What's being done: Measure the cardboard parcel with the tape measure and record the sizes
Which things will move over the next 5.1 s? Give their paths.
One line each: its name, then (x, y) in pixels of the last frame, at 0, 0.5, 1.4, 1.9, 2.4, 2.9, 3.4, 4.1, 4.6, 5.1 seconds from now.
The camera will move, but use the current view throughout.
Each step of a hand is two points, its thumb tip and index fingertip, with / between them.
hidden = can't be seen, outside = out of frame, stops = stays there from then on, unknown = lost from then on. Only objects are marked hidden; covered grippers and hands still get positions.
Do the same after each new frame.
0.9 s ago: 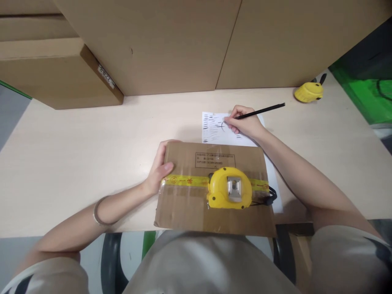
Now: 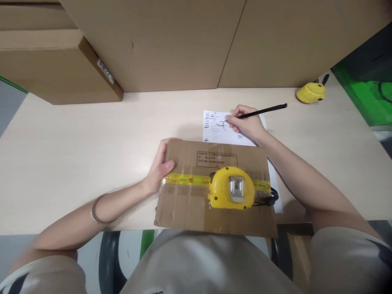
black pen: (257, 112) (256, 113) (256, 114) (256, 114) (255, 114) (256, 107) (254, 110) (252, 108) (248, 103) (263, 95)
right hand: (223, 118)/(234, 119) (224, 118)/(234, 120) (224, 119)/(234, 120) (221, 122)/(232, 123) (220, 126)/(233, 126) (222, 130)/(235, 127) (222, 129)/(233, 127) (223, 129)/(233, 127) (222, 131)/(235, 128) (227, 112)/(238, 117)

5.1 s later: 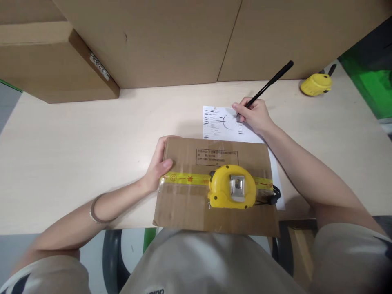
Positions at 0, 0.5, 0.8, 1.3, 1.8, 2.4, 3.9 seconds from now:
yellow tape measure with metal clip: (232, 187) (232, 187) (232, 187) (232, 187) (232, 187) (232, 187) (192, 171)
black pen: (265, 87) (261, 107) (259, 108) (259, 109) (259, 108) (242, 106) (229, 123)
left hand: (171, 160)/(177, 141) (170, 161)/(177, 141) (171, 161)/(177, 141) (171, 160)/(177, 141) (170, 161)/(178, 141) (169, 161)/(175, 141) (168, 159)/(178, 151)
right hand: (227, 107)/(239, 112) (224, 113)/(236, 113) (224, 115)/(235, 115) (223, 118)/(233, 117) (223, 118)/(234, 117) (233, 114)/(255, 124) (189, 188)/(170, 159)

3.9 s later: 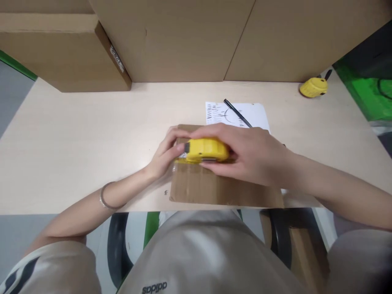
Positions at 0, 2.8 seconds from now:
yellow tape measure with metal clip: (207, 150) (257, 142)
left hand: (182, 143)/(189, 138) (230, 228)/(246, 212)
right hand: (203, 166)/(187, 139) (262, 139)/(246, 143)

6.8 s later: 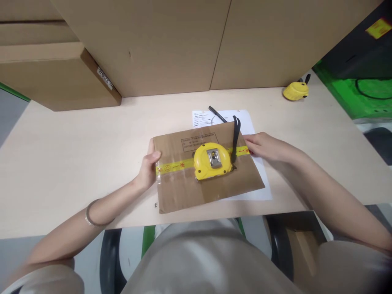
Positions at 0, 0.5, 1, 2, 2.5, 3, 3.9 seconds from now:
cardboard parcel with yellow tape: (207, 166) (206, 171) (206, 176) stops
black pen: (220, 117) (214, 119) (231, 107) (226, 105) (226, 104) (224, 104) (222, 104)

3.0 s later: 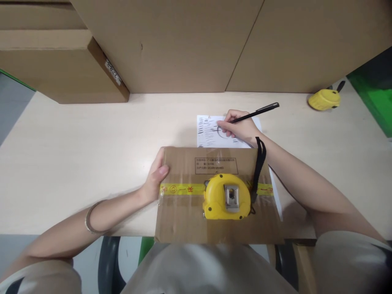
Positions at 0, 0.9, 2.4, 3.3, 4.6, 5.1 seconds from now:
black pen: (250, 115) (247, 116) (245, 109) (251, 108) (255, 115) (256, 116)
right hand: (210, 124)/(227, 126) (210, 131)/(225, 129) (215, 137)/(230, 132) (213, 120)/(228, 122) (222, 118)/(231, 122) (227, 116)/(234, 121)

